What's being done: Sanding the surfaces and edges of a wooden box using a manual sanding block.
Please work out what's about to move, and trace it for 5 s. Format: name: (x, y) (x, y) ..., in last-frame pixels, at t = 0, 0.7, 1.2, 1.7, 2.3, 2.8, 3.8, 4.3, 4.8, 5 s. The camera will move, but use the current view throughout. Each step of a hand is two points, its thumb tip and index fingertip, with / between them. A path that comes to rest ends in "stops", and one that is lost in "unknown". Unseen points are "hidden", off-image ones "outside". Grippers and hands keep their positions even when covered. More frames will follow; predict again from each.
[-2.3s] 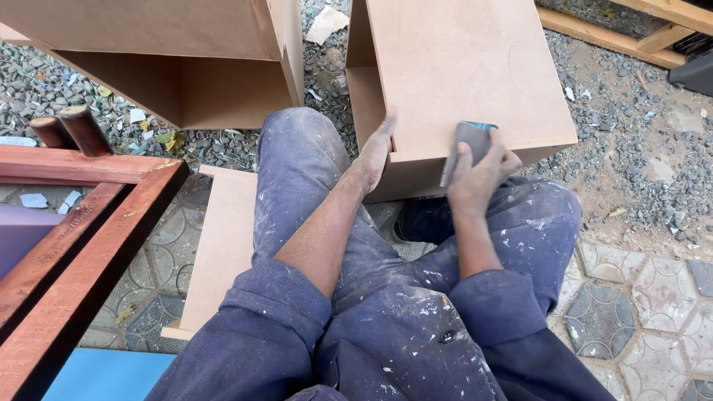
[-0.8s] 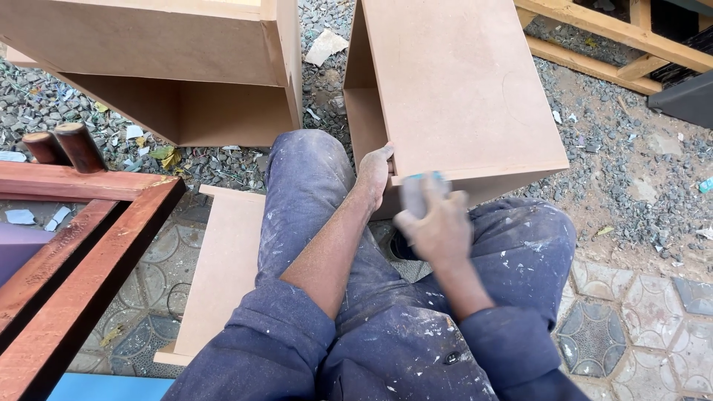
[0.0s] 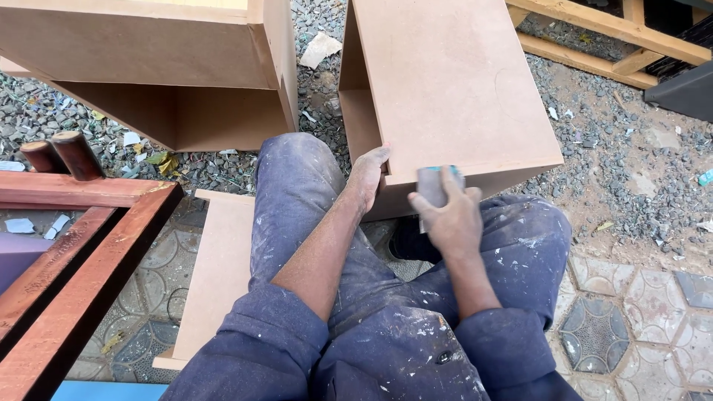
folded grey sandpaper with teal backing: (437, 189) (418, 192) (399, 199) (423, 183) (427, 189) (409, 189) (412, 180) (415, 160) (417, 153) (408, 172)
left hand: (382, 142)/(388, 150) (384, 143)/(389, 151) (388, 140)/(388, 160) (387, 137)/(388, 158) (386, 139)/(386, 165) (390, 139)/(389, 164) (383, 136)/(390, 162) (383, 137)/(391, 155) (372, 131)/(403, 150) (376, 131)/(396, 144)
right hand: (409, 199)/(441, 168) (393, 208)/(422, 172) (372, 207)/(402, 180) (400, 181)/(427, 164) (404, 190)/(432, 168) (391, 192)/(424, 168) (391, 177)/(418, 163) (395, 160)/(421, 146) (398, 156)/(425, 142) (390, 176)/(416, 159)

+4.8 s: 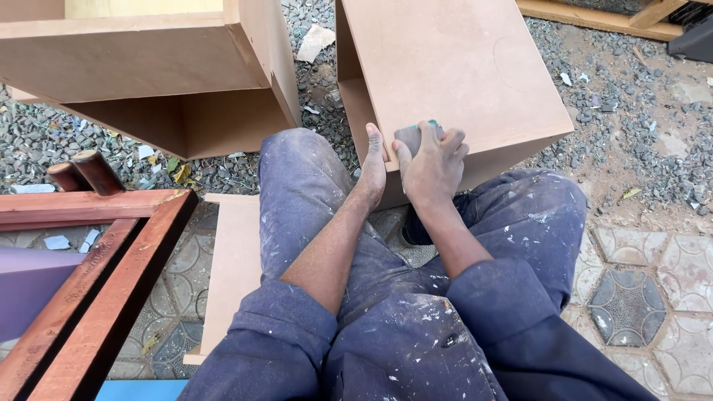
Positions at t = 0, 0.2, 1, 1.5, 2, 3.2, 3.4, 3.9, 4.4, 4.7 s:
folded grey sandpaper with teal backing: (414, 140) (406, 161) (412, 142) (417, 129) (402, 137) (411, 143) (477, 133) (445, 149) (420, 170) (419, 170)
left hand: (366, 121)/(401, 138) (369, 122)/(394, 132) (373, 114)/(404, 131) (366, 119)/(399, 132) (364, 128)/(398, 142) (361, 117)/(394, 145) (358, 118)/(400, 140) (374, 117)/(398, 129) (395, 136)/(399, 140) (402, 140)/(402, 142)
right hand: (395, 145)/(422, 128) (387, 167)/(414, 146) (393, 150)/(418, 129) (397, 136)/(424, 117) (385, 146)/(411, 126) (393, 150)/(419, 129) (459, 133)/(487, 119) (435, 142)/(457, 134) (401, 173)/(445, 152) (398, 170)/(437, 142)

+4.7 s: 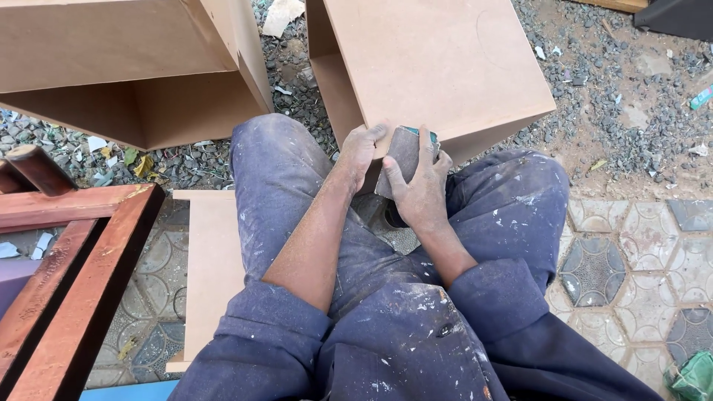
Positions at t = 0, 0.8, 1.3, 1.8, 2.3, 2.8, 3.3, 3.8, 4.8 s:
folded grey sandpaper with teal backing: (405, 156) (382, 167) (409, 147) (388, 161) (405, 156) (410, 159) (453, 138) (426, 142) (372, 156)
left hand: (385, 124)/(386, 126) (358, 107)/(373, 127) (360, 107)/(372, 130) (369, 114)/(371, 139) (375, 152)/(372, 152) (383, 129)/(374, 149) (370, 129)/(364, 144) (363, 118)/(364, 128) (358, 110)/(363, 129)
right hand: (384, 157)/(423, 125) (365, 197)/(377, 153) (394, 172)/(406, 132) (375, 187)/(387, 143) (387, 178)/(411, 133) (389, 177)/(414, 133) (432, 155)/(455, 120) (410, 164)/(426, 122) (361, 179)/(370, 141)

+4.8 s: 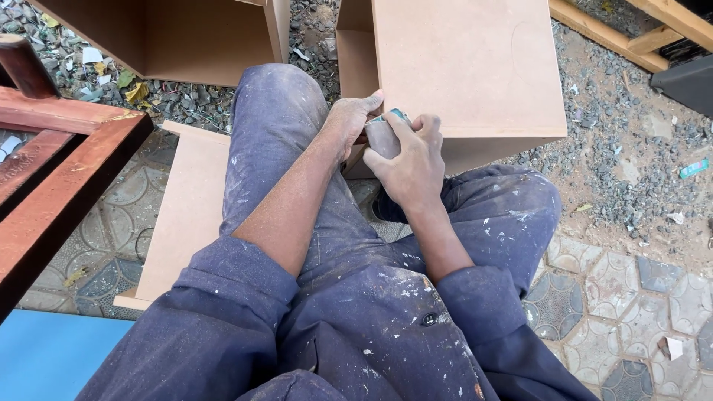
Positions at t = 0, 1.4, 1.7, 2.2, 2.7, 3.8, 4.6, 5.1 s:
folded grey sandpaper with teal backing: (384, 136) (388, 144) (469, 133) (466, 133) (453, 141) (431, 134) (479, 126) (458, 125)
left hand: (379, 89)/(378, 110) (374, 94)/(379, 108) (377, 89)/(379, 108) (385, 96)/(380, 108) (383, 95)/(380, 113) (383, 93)/(380, 114) (398, 110)/(379, 95) (418, 114)/(410, 77)
right hand: (368, 157)/(385, 120) (365, 164)/(387, 124) (446, 123)/(488, 116) (456, 118)/(498, 122) (427, 147)/(459, 124) (407, 141)/(444, 116) (436, 125)/(486, 124) (418, 130)/(475, 113)

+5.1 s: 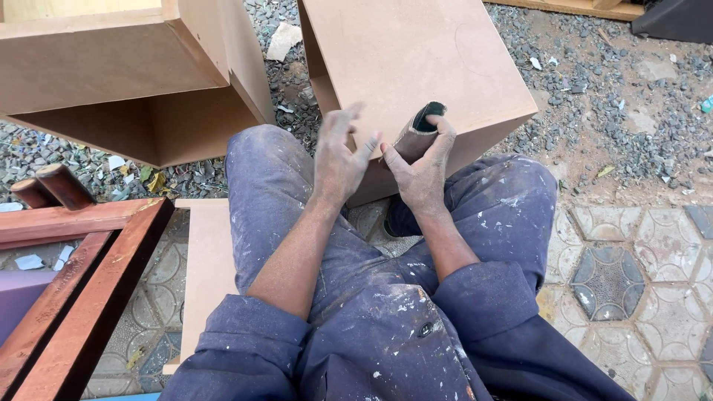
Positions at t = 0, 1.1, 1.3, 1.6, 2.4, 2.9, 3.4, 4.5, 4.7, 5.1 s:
folded grey sandpaper with teal backing: (418, 134) (382, 140) (378, 139) (385, 140) (394, 154) (398, 137) (399, 147) stops
left hand: (378, 134)/(362, 103) (371, 130)/(359, 126) (360, 123)/(356, 130) (361, 122)/(359, 130) (385, 147)/(382, 139) (388, 146)/(390, 144) (389, 156)/(390, 156) (396, 156)/(394, 139) (395, 159)/(394, 152) (393, 162)/(387, 166)
right hand: (382, 148)/(430, 119) (382, 151)/(402, 123) (411, 133)/(399, 130) (418, 131)/(407, 124) (385, 162)/(396, 155) (394, 151)/(402, 137) (383, 177)/(413, 143) (385, 173)/(405, 149) (386, 180)/(401, 151) (387, 179)/(405, 146)

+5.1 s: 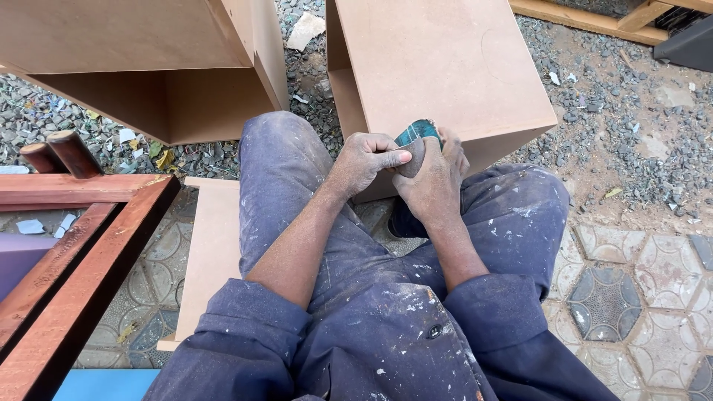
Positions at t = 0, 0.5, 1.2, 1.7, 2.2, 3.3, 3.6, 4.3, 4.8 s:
folded grey sandpaper with teal backing: (416, 147) (408, 155) (429, 149) (371, 156) (368, 162) (370, 157) (372, 154) (459, 135) (377, 190)
left hand: (409, 160)/(402, 164) (396, 131)/(394, 129) (365, 120)/(373, 128) (361, 120)/(372, 127) (364, 123)/(370, 136) (362, 119)/(370, 136) (362, 120)/(371, 138) (370, 126)/(371, 136) (388, 153)/(380, 149)
right hand: (400, 177)/(421, 145) (392, 183)/(411, 152) (416, 178)/(429, 152) (365, 185)/(373, 149) (361, 188)/(370, 155) (368, 187)/(375, 155) (368, 181)/(377, 151) (451, 162)/(468, 137) (374, 222)/(376, 181)

